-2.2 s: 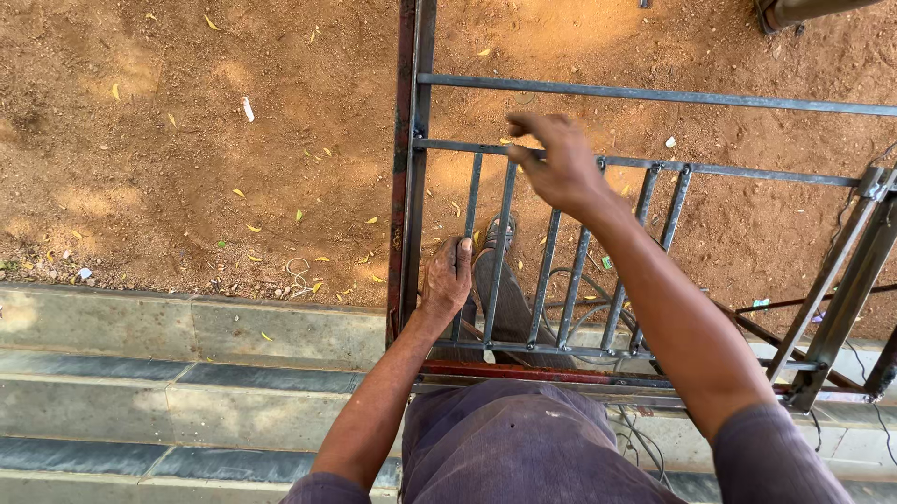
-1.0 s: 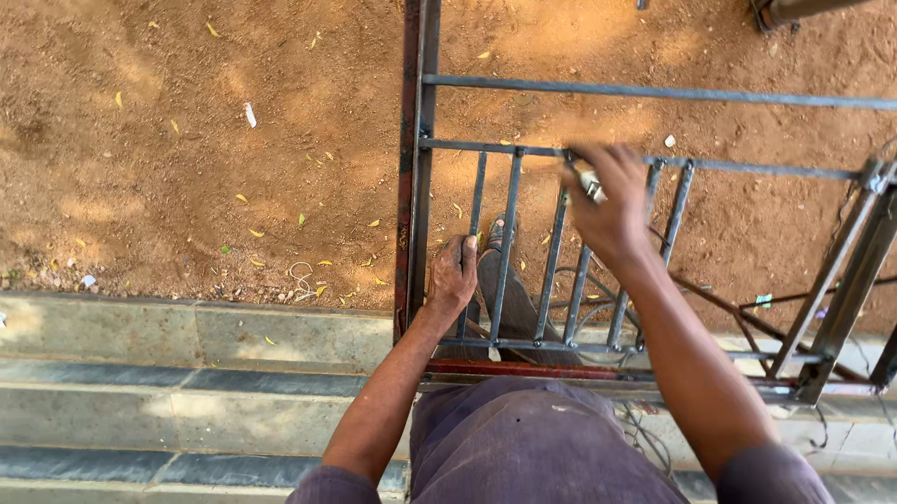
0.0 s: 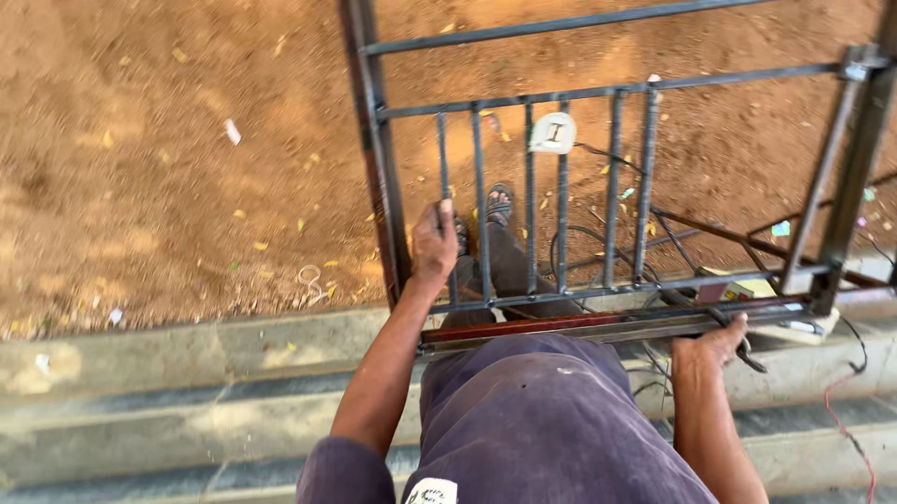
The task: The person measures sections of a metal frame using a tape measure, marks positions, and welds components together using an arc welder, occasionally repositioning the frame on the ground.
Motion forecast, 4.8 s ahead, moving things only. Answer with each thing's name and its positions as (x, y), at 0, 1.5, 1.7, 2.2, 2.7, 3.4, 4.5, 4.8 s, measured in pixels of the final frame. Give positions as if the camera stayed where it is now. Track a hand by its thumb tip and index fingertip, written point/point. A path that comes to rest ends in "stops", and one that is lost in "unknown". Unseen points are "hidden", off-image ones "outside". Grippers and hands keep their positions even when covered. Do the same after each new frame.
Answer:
welding electrode holder with rod: (734, 340) (600, 322) (605, 323) (602, 327) (606, 327) (608, 326) (711, 288) (771, 305)
left hand: (449, 207)/(454, 217) (452, 201)/(454, 213) (453, 200)/(454, 215) (453, 201)/(452, 214) (451, 200)/(453, 211) (451, 198)/(450, 213) (458, 177)/(459, 192) (458, 154)/(462, 169)
right hand: (760, 308)/(735, 287) (564, 334)/(619, 270) (570, 339)/(628, 277) (565, 344)/(622, 279) (567, 341)/(629, 277) (566, 343)/(623, 278) (660, 297)/(715, 267) (734, 285)/(819, 293)

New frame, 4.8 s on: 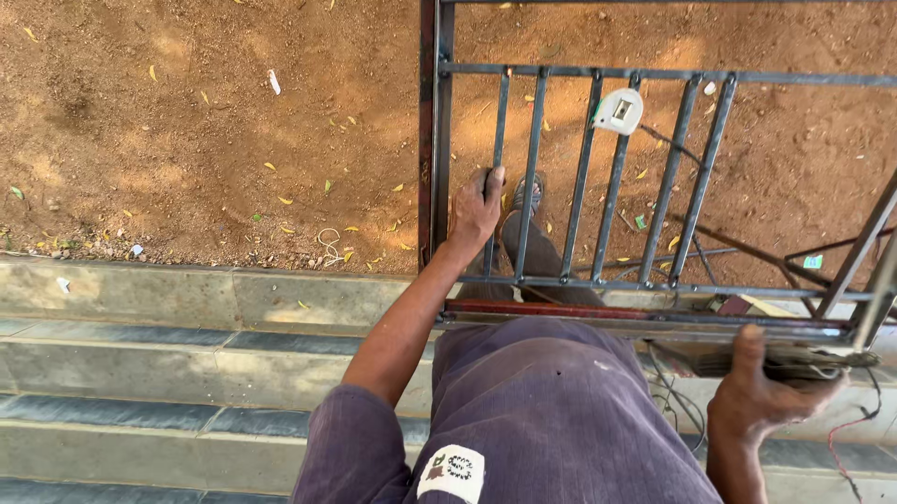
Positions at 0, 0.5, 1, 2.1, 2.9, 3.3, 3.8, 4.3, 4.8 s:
white and green tape measure: (619, 111) (619, 111) (619, 111) (619, 111) (581, 152) (560, 272) (562, 300) (635, 285) (661, 270)
welding electrode holder with rod: (785, 364) (724, 369) (708, 359) (691, 358) (699, 363) (704, 365) (704, 365) (704, 365) hidden
left hand: (498, 165)/(499, 179) (511, 203)/(507, 209) (508, 202)/(500, 198) (473, 211)/(466, 199) (472, 224)/(462, 218) (538, 249)/(529, 251) (546, 281)/(537, 281) (473, 208)/(477, 208) (515, 217)/(500, 197)
right hand: (751, 336)/(835, 357) (734, 334)/(761, 383) (721, 322)/(714, 345) (665, 323)/(720, 365) (565, 162)/(577, 121) (543, 277)/(549, 244) (547, 304)/(557, 278) (623, 285)/(626, 272) (649, 274)/(647, 262)

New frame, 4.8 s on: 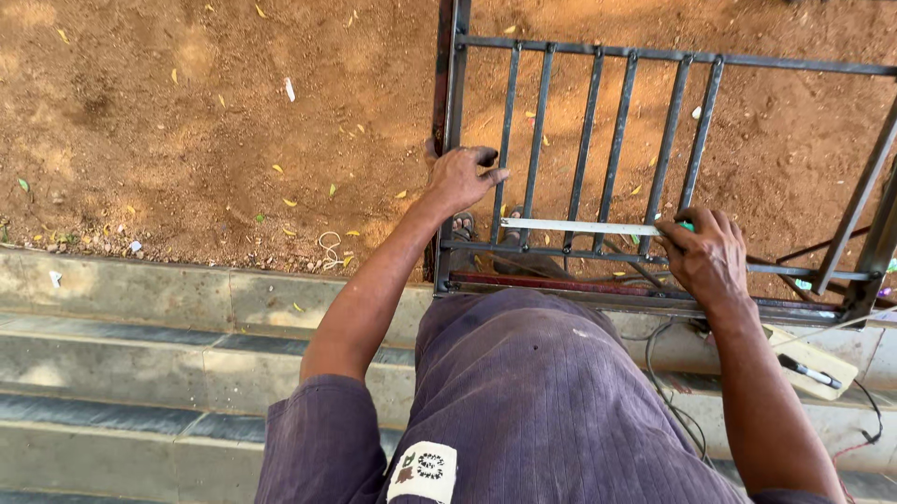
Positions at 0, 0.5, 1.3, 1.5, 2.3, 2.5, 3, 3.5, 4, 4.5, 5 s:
white and green tape measure: (678, 228) (672, 233) (704, 201) (712, 137) (710, 88) (661, 107) (625, 91) (627, 90) (647, 216) (614, 232) (594, 232)
left hand: (513, 176)/(497, 159) (508, 183)/(493, 170) (507, 194)/(488, 183) (514, 196)/(490, 182) (507, 199)/(489, 191) (508, 201)/(491, 192) (510, 202)/(496, 190) (512, 199)/(496, 188) (512, 190)/(504, 181) stops
right hand: (662, 240)/(660, 227) (653, 247)/(650, 236) (675, 212)/(679, 209) (686, 156)/(689, 152) (679, 118)/(682, 109) (634, 126)/(641, 129) (606, 116)/(608, 112) (604, 114)/(609, 106) (633, 232)/(631, 225) (600, 244)/(602, 234) (584, 241)/(583, 233)

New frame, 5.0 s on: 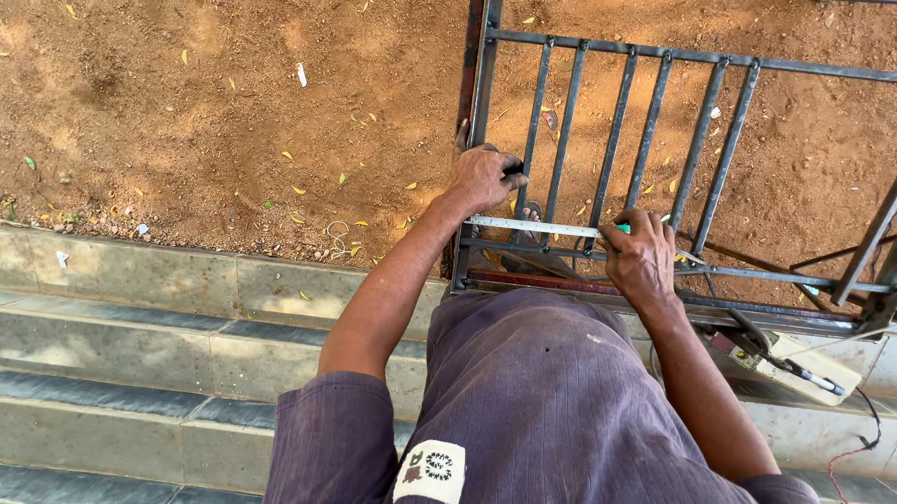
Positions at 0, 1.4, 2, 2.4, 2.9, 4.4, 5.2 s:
white and green tape measure: (618, 231) (674, 248) (666, 248) (706, 226) (615, 224) (609, 197) (609, 197)
welding electrode holder with rod: (750, 340) (750, 340) (750, 340) (750, 340) (750, 340) (735, 332) (579, 460)
left hand: (525, 186)/(520, 171) (521, 188)/(512, 168) (517, 188)/(506, 174) (521, 185)/(511, 172) (511, 187)/(502, 176) (518, 159)/(504, 145) (515, 159)/(508, 152)
right hand: (602, 239)/(601, 231) (650, 251)/(653, 246) (645, 253)/(647, 245) (684, 221)/(694, 212) (608, 228)/(613, 206) (739, 288)/(714, 317) (529, 444)/(621, 443)

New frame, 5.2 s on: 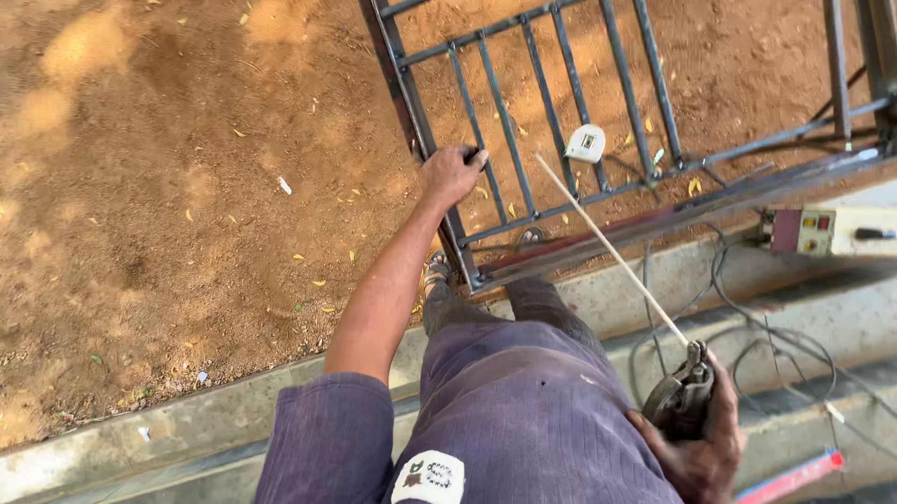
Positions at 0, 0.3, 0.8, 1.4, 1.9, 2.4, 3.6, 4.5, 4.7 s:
welding electrode holder with rod: (683, 396) (657, 435) (638, 441) (635, 445) (627, 446) (624, 448) (639, 456) (781, 344) (846, 277)
right hand: (628, 408)/(718, 361) (608, 451)/(686, 391) (599, 455)/(668, 397) (596, 463)/(665, 401) (590, 460)/(660, 401) (586, 462)/(655, 402) (595, 462)/(675, 408) (732, 333)/(819, 337) (790, 257)/(861, 260)

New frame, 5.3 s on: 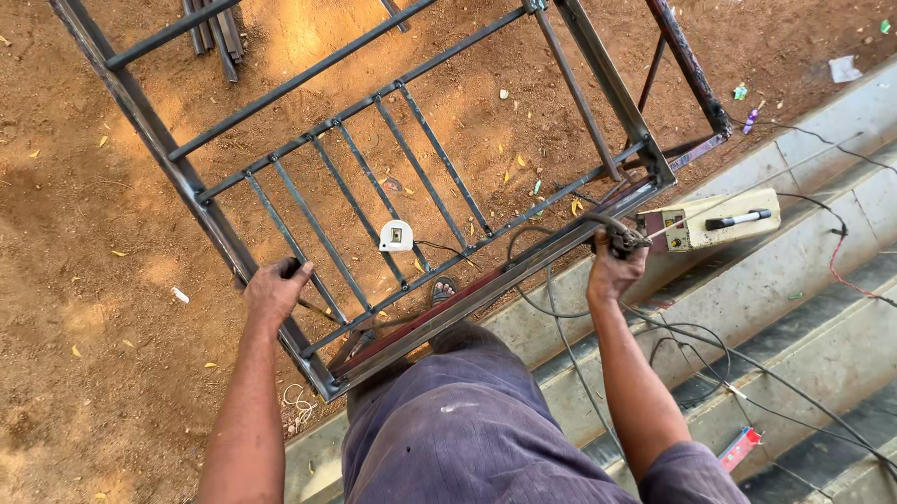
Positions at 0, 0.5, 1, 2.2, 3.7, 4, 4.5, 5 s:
white and green tape measure: (397, 237) (397, 237) (397, 237) (363, 237) (396, 107) (397, 106) (402, 102) (484, 216)
left hand: (316, 264)/(301, 263) (324, 255)/(313, 254) (346, 242)/(333, 241) (367, 238)/(375, 249) (345, 248)/(314, 247) (344, 250)/(313, 246) (313, 243)/(282, 227) (264, 249)/(252, 237)
right hand: (599, 220)/(624, 225) (592, 234)/(623, 233) (438, 243)/(444, 195) (371, 256)/(359, 225) (402, 127)/(404, 124) (404, 126)/(405, 123) (407, 126)/(407, 120) (487, 232)/(485, 226)

